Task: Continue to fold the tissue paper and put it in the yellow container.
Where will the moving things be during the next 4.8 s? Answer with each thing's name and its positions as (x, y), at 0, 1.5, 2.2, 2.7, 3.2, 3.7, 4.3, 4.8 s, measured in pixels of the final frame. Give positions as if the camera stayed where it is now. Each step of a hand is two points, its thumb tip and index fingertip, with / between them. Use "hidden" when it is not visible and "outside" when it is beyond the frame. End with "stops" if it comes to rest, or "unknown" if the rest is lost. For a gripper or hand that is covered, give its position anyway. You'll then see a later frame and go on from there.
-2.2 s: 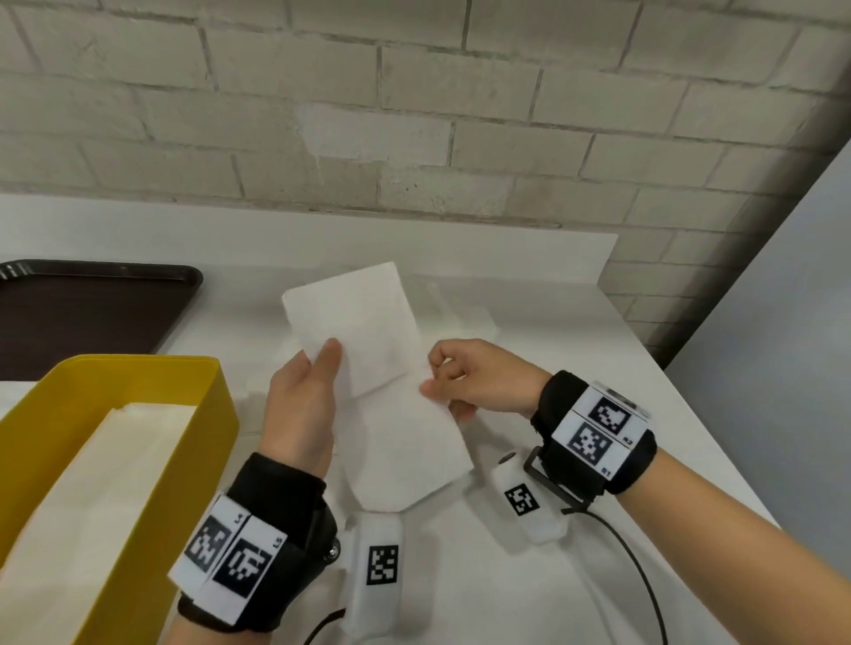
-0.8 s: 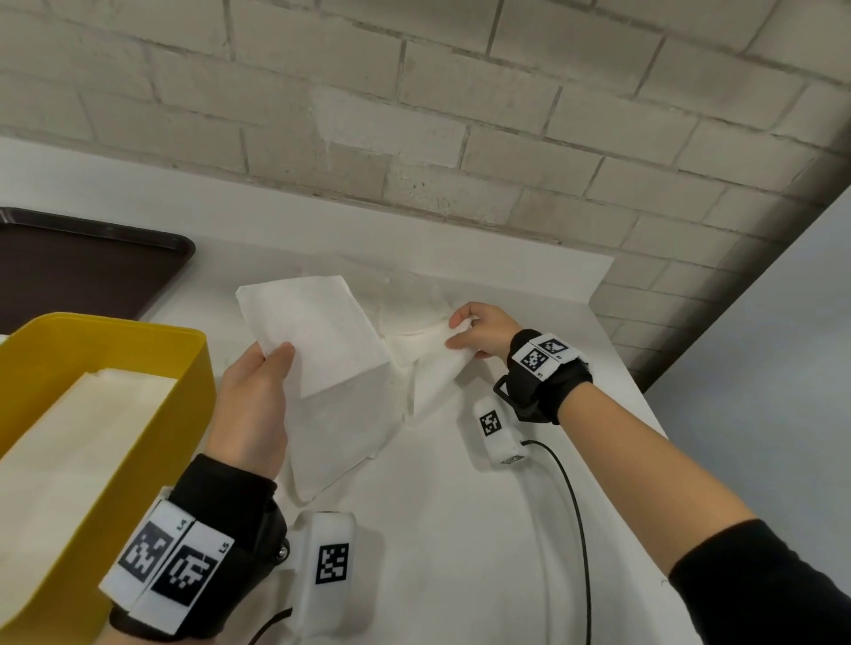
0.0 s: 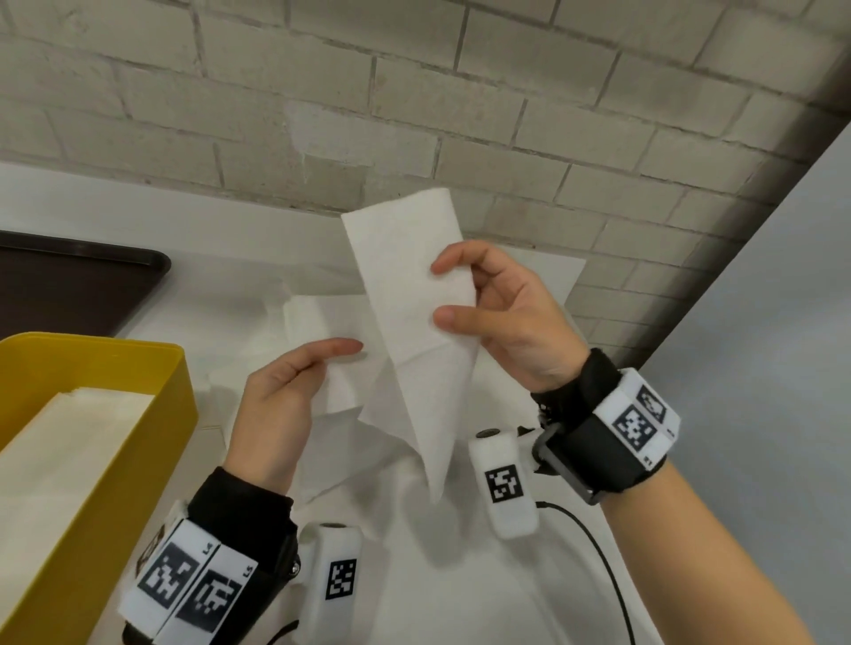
stack of white tissues: (335, 392) (362, 370) (367, 350) (372, 358) (368, 365) (360, 384) (316, 386) (305, 377)
white tissue sheet: (415, 339) (362, 368) (370, 346) (373, 354) hidden hidden hidden hidden
left hand: (317, 365)/(362, 347) (323, 336)/(356, 331) (334, 294)/(372, 308) (336, 317)/(361, 309) (331, 316)/(362, 303) (337, 335)/(262, 282) (314, 364)/(303, 315) (304, 362)/(290, 314)
right hand: (428, 326)/(440, 270) (372, 344)/(372, 319) (390, 368)/(379, 326) (384, 339)/(415, 280) (396, 312)/(401, 324) (378, 350)/(381, 342) (424, 340)/(433, 335) (389, 347)/(413, 307)

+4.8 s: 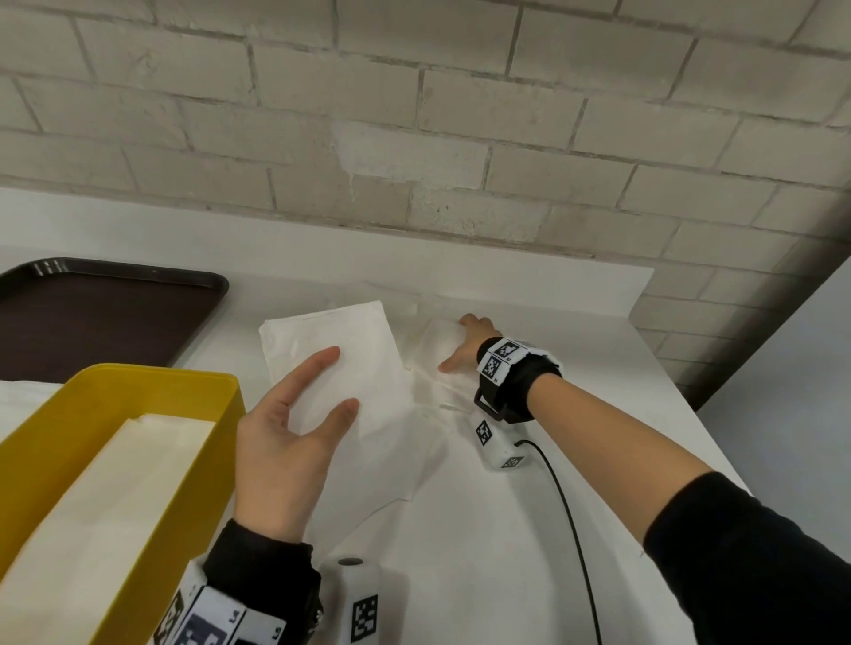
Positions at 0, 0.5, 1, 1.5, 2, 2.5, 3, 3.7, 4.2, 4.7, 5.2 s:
stack of white tissues: (356, 415) (351, 411) (354, 410) (333, 383) (379, 395) (372, 355) (413, 447) (407, 439) (355, 408) (354, 404) (374, 419)
white tissue sheet: (439, 350) (443, 339) (474, 321) (450, 340) (528, 426) (437, 493) (416, 447) (415, 453) hidden hidden hidden
white tissue sheet: hidden hidden hidden hidden hidden hidden hidden hidden (447, 370) (457, 358) (461, 353)
left hand: (355, 397)/(341, 349) (343, 393)/(337, 343) (339, 368)/(348, 335) (374, 366)/(346, 319) (389, 374)/(392, 340) (379, 405)/(436, 360) (371, 384)/(396, 365) (382, 401)/(397, 362) (347, 397)/(343, 345) (330, 397)/(337, 348) (360, 365)/(412, 344)
right hand: (439, 368)/(463, 325) (450, 333)/(451, 323) (487, 256)/(491, 249) (490, 255)/(476, 253) (472, 393)/(452, 379) (409, 342)/(407, 331) (414, 346)/(427, 326) (432, 420)/(419, 403) (458, 362)/(477, 359) (478, 321)/(470, 311) (490, 290)/(485, 269)

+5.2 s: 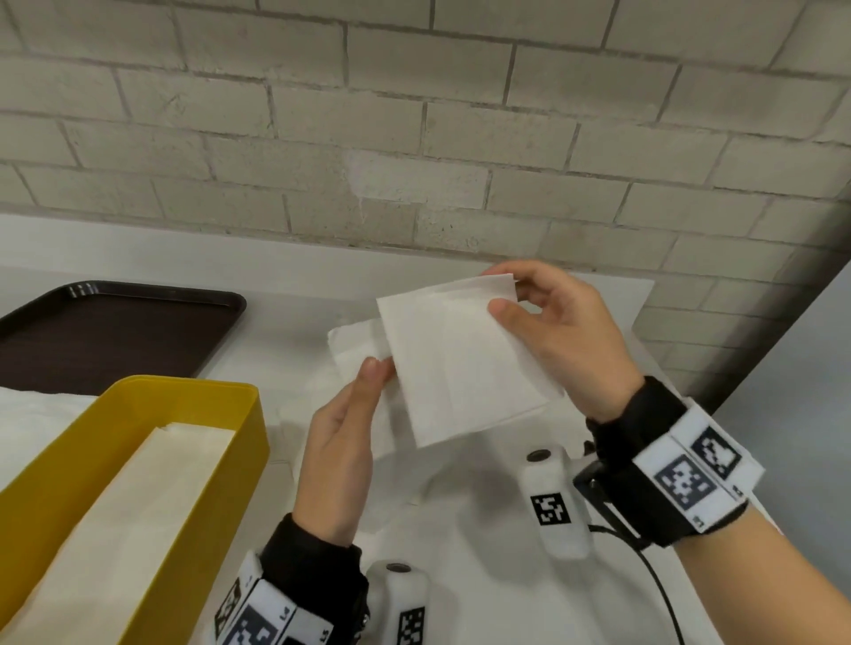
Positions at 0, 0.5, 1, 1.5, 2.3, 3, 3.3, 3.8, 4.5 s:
stack of white tissues: (383, 419) (381, 435) (382, 434) (386, 421) (398, 414) (400, 450) (369, 554) (361, 590) (366, 585)
white tissue sheet: (463, 359) (400, 384) (413, 364) (472, 322) (401, 410) hidden hidden hidden hidden
left hand: (370, 369)/(418, 351) (351, 365)/(386, 368) (351, 367)/(384, 365) (383, 379)/(376, 348) (373, 377)/(387, 356) (321, 449)/(301, 384) (299, 550)/(314, 496) (282, 589)/(296, 529) (280, 592)/(294, 533)
right hand: (488, 301)/(482, 283) (432, 360)/(435, 359) (451, 352)/(449, 332) (504, 331)/(498, 289) (421, 330)/(422, 334) (418, 439)/(410, 407) (405, 506)/(398, 505) (389, 551)/(362, 544) (397, 549)/(332, 526)

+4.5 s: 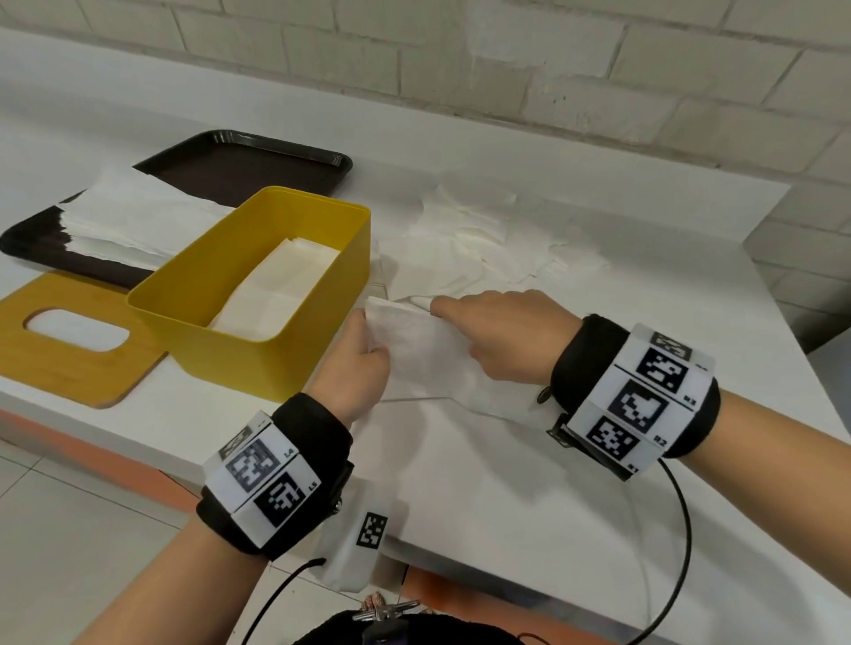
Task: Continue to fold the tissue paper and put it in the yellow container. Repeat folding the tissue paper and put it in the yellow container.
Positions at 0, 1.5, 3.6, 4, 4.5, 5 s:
stack of white tissues: (445, 356) (305, 240) (283, 287) (268, 286) stops
white tissue sheet: hidden hidden hidden (463, 237) (463, 237) (480, 242)
left hand: (381, 348)/(393, 313) (293, 252)/(314, 250) (282, 339)/(255, 354) (301, 183)/(303, 218) (440, 290)/(427, 264) (434, 322)/(445, 298)
right hand: (476, 330)/(426, 308) (360, 153)/(341, 107) (315, 273)/(303, 263) (435, 204)/(434, 207) (474, 316)/(491, 282) (454, 336)/(465, 308)

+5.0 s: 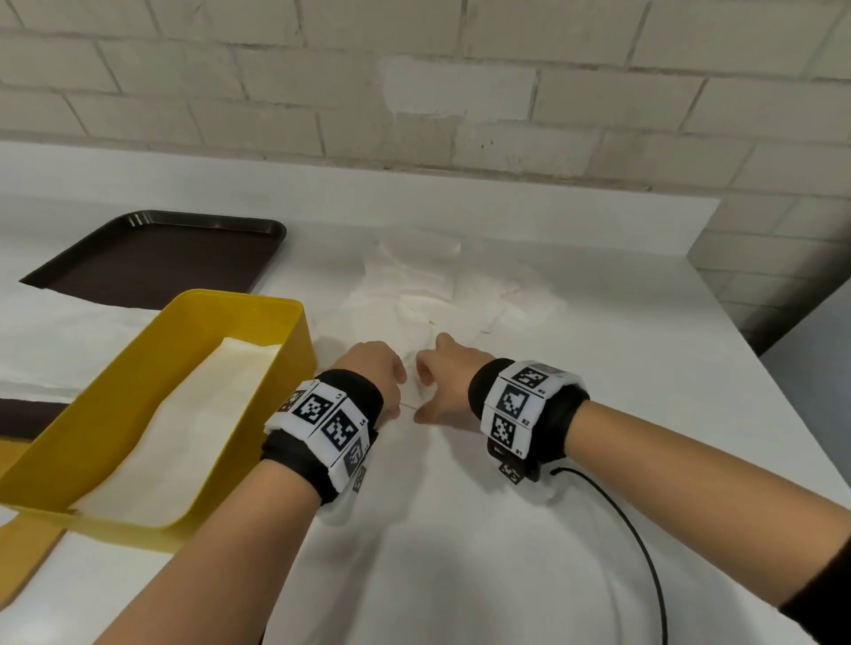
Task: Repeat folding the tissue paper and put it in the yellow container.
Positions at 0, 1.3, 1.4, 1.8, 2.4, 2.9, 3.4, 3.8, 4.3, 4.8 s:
white tissue sheet: (412, 379) (446, 330) (448, 339) (435, 308) (461, 295) (437, 307) (397, 321) (394, 338) (353, 338) (317, 288)
white tissue sheet: hidden hidden hidden hidden (464, 405) (492, 452) (495, 454) (514, 483) (501, 315) (448, 326)
left hand: (392, 407)/(401, 375) (393, 294)/(401, 275) (403, 300)/(410, 275) (418, 316)/(401, 243) (418, 304)/(429, 274) (388, 284)/(405, 305) (371, 287)/(389, 285) (380, 291)/(338, 220) (370, 301)/(395, 279) (392, 279)/(413, 250)
right hand: (416, 421)/(423, 384) (458, 328)/(471, 328) (458, 315)/(481, 333) (468, 274)/(479, 304) (474, 268)/(450, 269) (485, 463)/(443, 412) (474, 407)/(475, 406) (495, 432)/(489, 432) (546, 230)/(558, 236) (498, 255)/(503, 260)

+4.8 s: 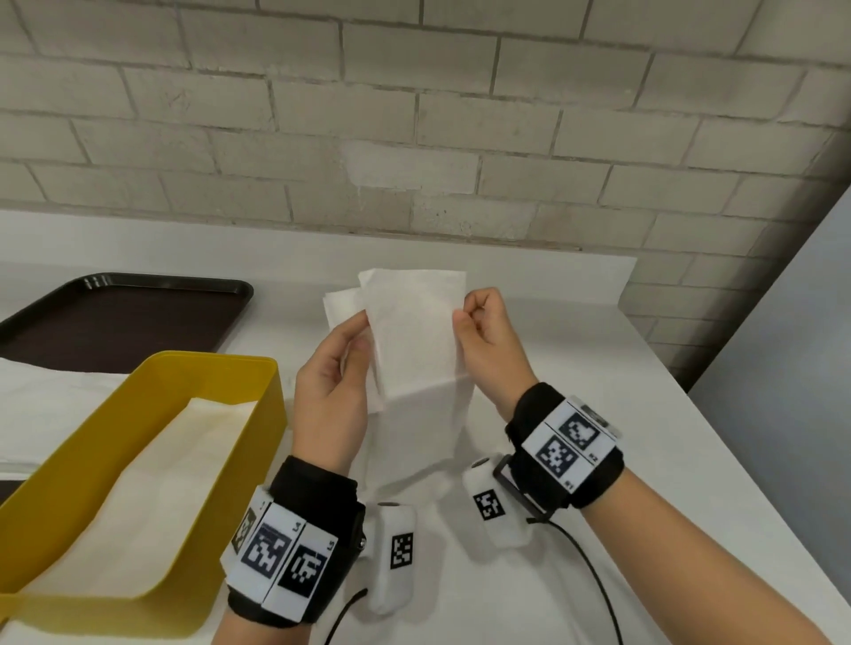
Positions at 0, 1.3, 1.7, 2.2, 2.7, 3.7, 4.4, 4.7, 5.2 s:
white tissue sheet: (352, 352) (414, 389) (423, 378) (389, 370) (405, 396) (376, 382) (389, 375) (403, 369) (378, 355)
white tissue sheet: (484, 351) (484, 351) (484, 351) (484, 351) (484, 351) (477, 354) (500, 340) (454, 336) (423, 353)
left hand: (366, 335)/(384, 310) (385, 352)/(380, 320) (398, 332)/(367, 300) (342, 323)/(355, 319) (385, 366)/(348, 293) (357, 359)/(369, 333) (376, 354)/(389, 334) (400, 337)/(422, 340) (376, 351)/(388, 327)
right hand: (457, 311)/(461, 316) (464, 321)/(467, 322) (473, 317)/(477, 319) (416, 356)/(413, 352) (425, 395)/(411, 378) (482, 357)/(494, 337) (499, 310)/(496, 294) (470, 299)/(478, 293) (452, 322)/(460, 300)

